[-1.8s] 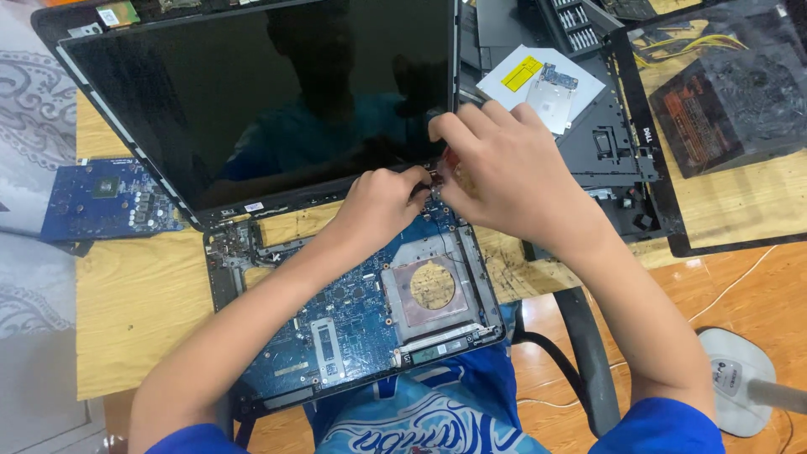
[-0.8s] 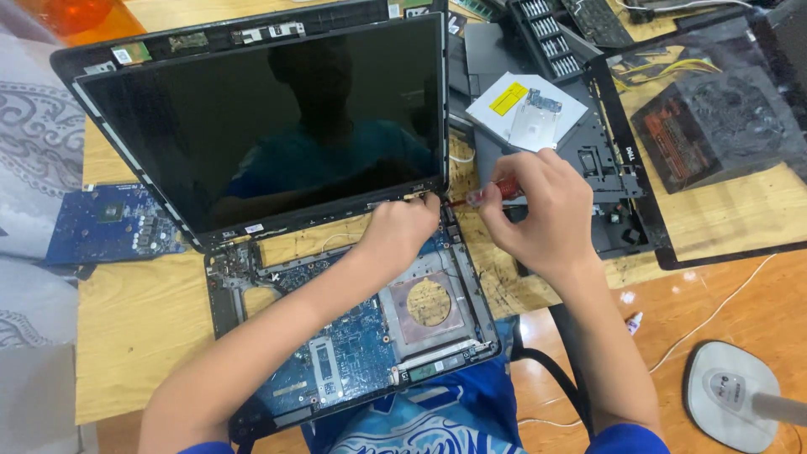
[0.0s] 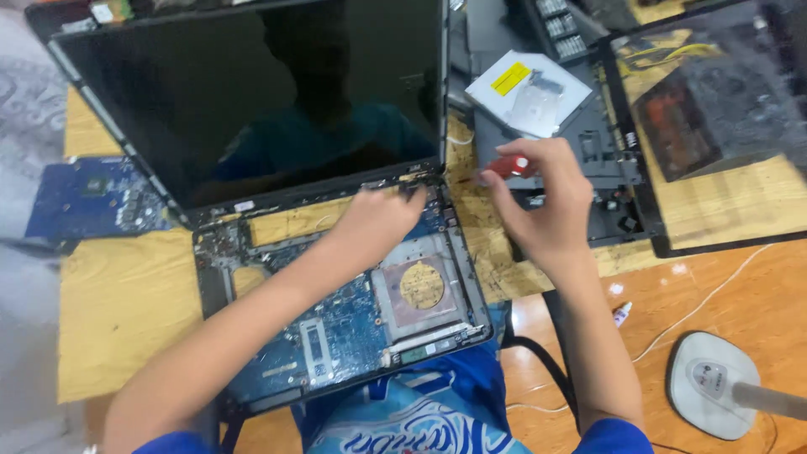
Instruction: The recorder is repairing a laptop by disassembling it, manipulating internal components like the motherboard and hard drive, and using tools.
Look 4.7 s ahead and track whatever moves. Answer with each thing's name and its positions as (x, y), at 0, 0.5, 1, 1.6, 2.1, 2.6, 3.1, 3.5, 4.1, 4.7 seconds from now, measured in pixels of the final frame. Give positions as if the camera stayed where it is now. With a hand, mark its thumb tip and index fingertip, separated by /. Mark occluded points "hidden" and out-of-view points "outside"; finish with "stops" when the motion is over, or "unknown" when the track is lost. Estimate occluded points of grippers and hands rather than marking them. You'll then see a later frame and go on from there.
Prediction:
red-handled screwdriver: (502, 169) (463, 146) (458, 148) (456, 142) (442, 146) (448, 148) hidden hidden hidden (547, 267)
left hand: (401, 214)/(415, 191) (422, 227)/(425, 194) (421, 226)/(425, 192) (420, 226)/(427, 189) (421, 225)/(423, 194) (423, 219)/(417, 204) (422, 199)/(424, 182) (426, 200)/(424, 188) (414, 203)/(417, 203) (408, 208)/(421, 191)
right hand: (490, 169)/(508, 150) (461, 148)/(467, 127) (452, 152)/(460, 132) (446, 145)/(443, 111) (414, 143)/(441, 137) (433, 144)/(430, 120) (428, 151)/(432, 138) (431, 164)/(424, 133) (420, 179)/(424, 132) (580, 261)/(596, 253)

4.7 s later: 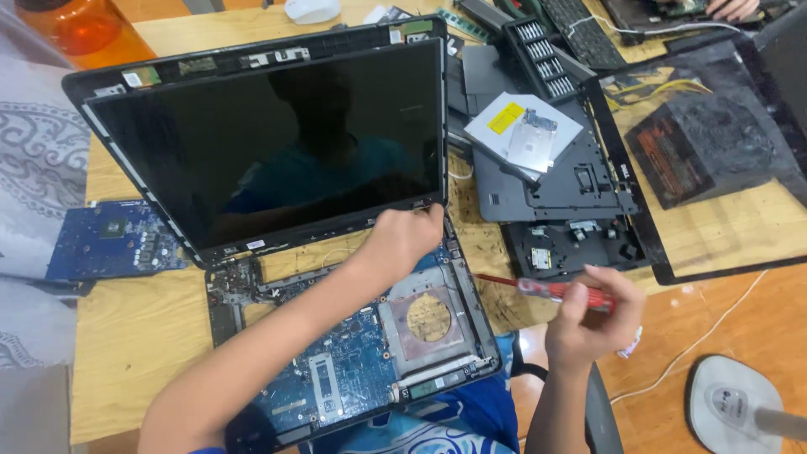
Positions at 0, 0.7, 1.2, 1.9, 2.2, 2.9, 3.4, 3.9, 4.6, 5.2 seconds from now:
red-handled screwdriver: (549, 290) (578, 279) (459, 253) (519, 94) (520, 88) (468, 257) (355, 294) (346, 316) (314, 227) (362, 232)
black screwdriver bit case: (542, 61) (542, 61) (542, 61) (562, 22) (538, 29) (497, 192) (377, 239) (379, 266) (365, 272) (372, 277)
left hand: (412, 237)/(424, 221) (494, 261)/(503, 223) (447, 248)/(468, 222) (514, 62)/(514, 52) (520, 52)/(522, 41) (478, 198)/(493, 190) (360, 237)/(379, 228) (365, 258)/(380, 248) (354, 273)/(335, 252) (375, 301)/(365, 226)
right hand: (580, 283)/(595, 275) (620, 291)/(629, 290) (475, 274)/(492, 265) (561, 51)/(591, 13) (531, 66)/(570, 11) (511, 233)/(527, 173) (421, 307)/(416, 269) (400, 337)/(400, 303) (480, 262)/(458, 245) (461, 211)/(464, 194)

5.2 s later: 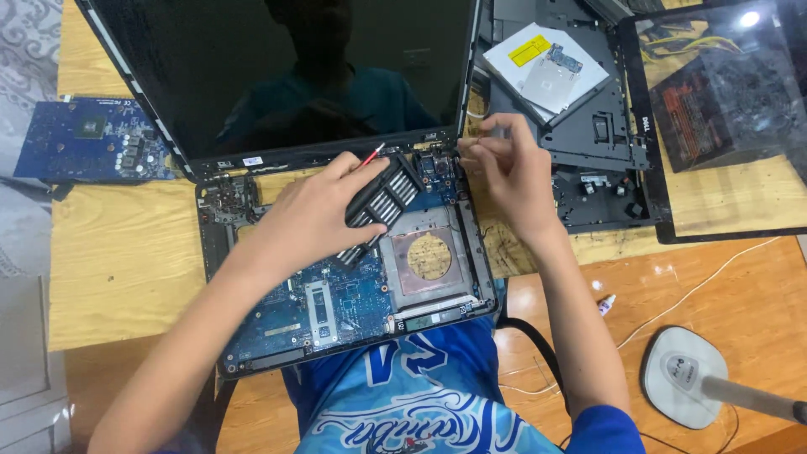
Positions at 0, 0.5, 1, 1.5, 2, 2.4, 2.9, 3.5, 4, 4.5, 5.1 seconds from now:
red-handled screwdriver: (371, 158) (358, 174) (333, 177) (362, 156) (438, 132) (444, 137) (452, 136) (454, 136) (442, 152) (426, 160) (365, 166)
black screwdriver bit case: (377, 207) (360, 220) (339, 215) (340, 214) (329, 214) stops
left hand: (378, 231)/(374, 152) (354, 243)/(370, 181) (322, 239)/(344, 181) (358, 220)/(368, 172) (439, 177)/(436, 162) (427, 177)/(437, 163) (449, 172)/(444, 168) (448, 169)/(440, 169) (414, 193)/(433, 165) (411, 193)/(416, 172) (449, 175)/(441, 164)
right hand: (477, 148)/(483, 129) (452, 166)/(453, 159) (457, 164)/(456, 155) (466, 165)/(462, 157) (470, 175)/(458, 162) (480, 174)/(460, 156) (472, 172)/(455, 162) (458, 162)/(467, 163) (463, 165)/(457, 150) (463, 163)/(462, 155) (473, 177)/(462, 169)

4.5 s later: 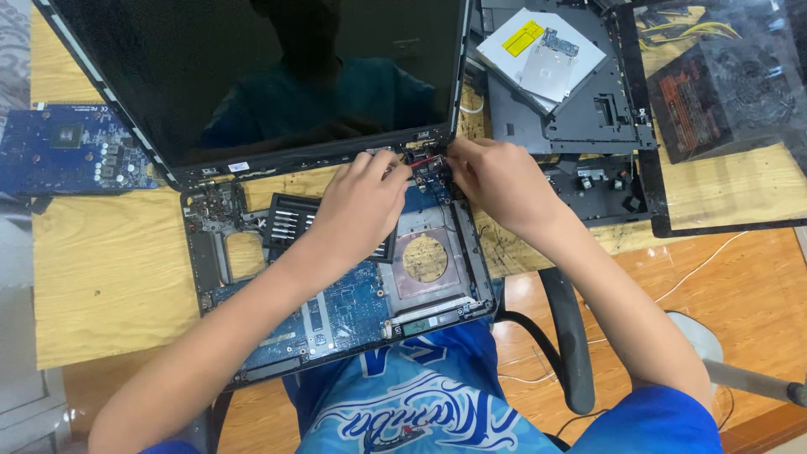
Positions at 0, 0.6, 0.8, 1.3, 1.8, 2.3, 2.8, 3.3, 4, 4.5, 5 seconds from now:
red-handled screwdriver: (416, 163) (353, 172) (353, 172) (353, 172) (353, 172) (353, 172) (353, 172) (353, 172) (373, 192) (388, 206) (380, 189)
left hand: (402, 196)/(406, 174) (441, 176)/(432, 165) (446, 173)/(443, 165) (441, 172)/(438, 163) (438, 175)/(435, 165) (439, 174)/(427, 170) (438, 171)/(442, 161) (436, 173)/(433, 164) (437, 170)/(436, 161) (365, 185)/(366, 170) (337, 145)/(342, 144)
right hand: (454, 163)/(453, 155) (465, 178)/(453, 170) (474, 174)/(460, 168) (445, 162)/(459, 166) (446, 169)/(447, 170) (458, 180)/(447, 168) (444, 163)/(460, 169) (443, 165)/(451, 162) (452, 172)/(454, 167) (441, 175)/(447, 170) (444, 181)/(443, 162)

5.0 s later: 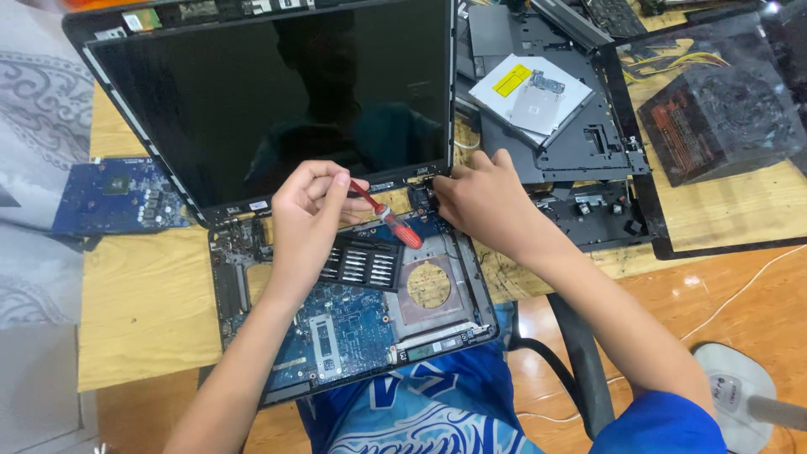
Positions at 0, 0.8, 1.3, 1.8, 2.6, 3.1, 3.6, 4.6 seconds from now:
red-handled screwdriver: (386, 216) (347, 194) (349, 205) (328, 209) (390, 252) (396, 247) (421, 249) (422, 251)
black screwdriver bit case: (353, 262) (353, 262) (340, 275) (422, 262) (510, 233) (491, 227) (498, 196) (498, 196)
left hand: (344, 176)/(350, 176) (292, 159)/(299, 161) (288, 161)/(296, 160) (248, 171)/(259, 168) (367, 201)/(365, 206) (367, 193)/(364, 197) (409, 191)/(407, 183) (411, 222)/(412, 213)
right hand: (444, 206)/(443, 189) (443, 215)/(443, 226) (379, 313)/(399, 247) (448, 302)/(475, 243) (512, 268)/(554, 245) (490, 273)/(529, 230) (435, 223)/(432, 182) (419, 231)/(422, 201)

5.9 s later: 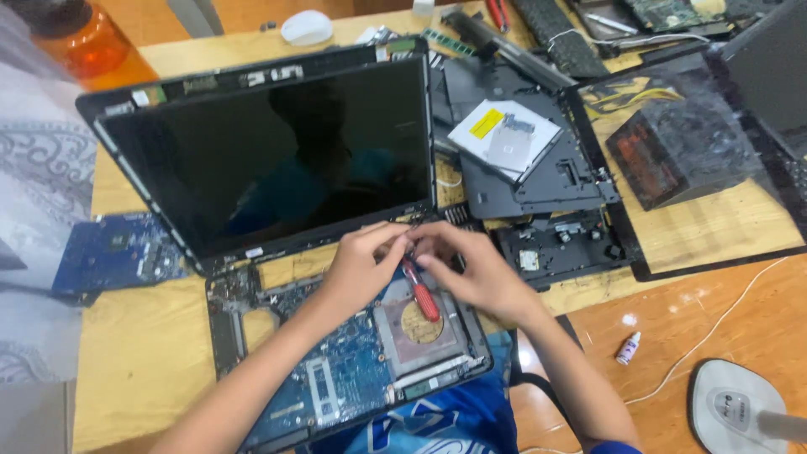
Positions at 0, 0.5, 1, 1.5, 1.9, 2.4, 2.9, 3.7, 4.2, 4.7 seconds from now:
green-handled pliers: outside outside outside (562, 196) (523, 218) (478, 243) (461, 249) (540, 221) (549, 166) (555, 162)
silver plate with small blue circuit board: (509, 143) (509, 143) (507, 149) (502, 161) (490, 209) stops
left hand: (408, 242)/(412, 228) (433, 228)/(438, 221) (474, 158)/(480, 169) (474, 217)/(477, 207) (477, 264)/(480, 280) (422, 280)/(423, 276) (407, 278)/(406, 269) (473, 226)/(479, 231) (474, 237)/(473, 229) (459, 235)/(459, 226)
right hand: (422, 260)/(410, 239) (446, 229)/(440, 207) (477, 84)/(512, 32) (590, 182)/(576, 182) (500, 229)/(493, 195) (471, 254)/(452, 249) (452, 267)/(443, 261) (523, 250)/(545, 203) (533, 183)/(559, 175) (487, 221)/(491, 209)

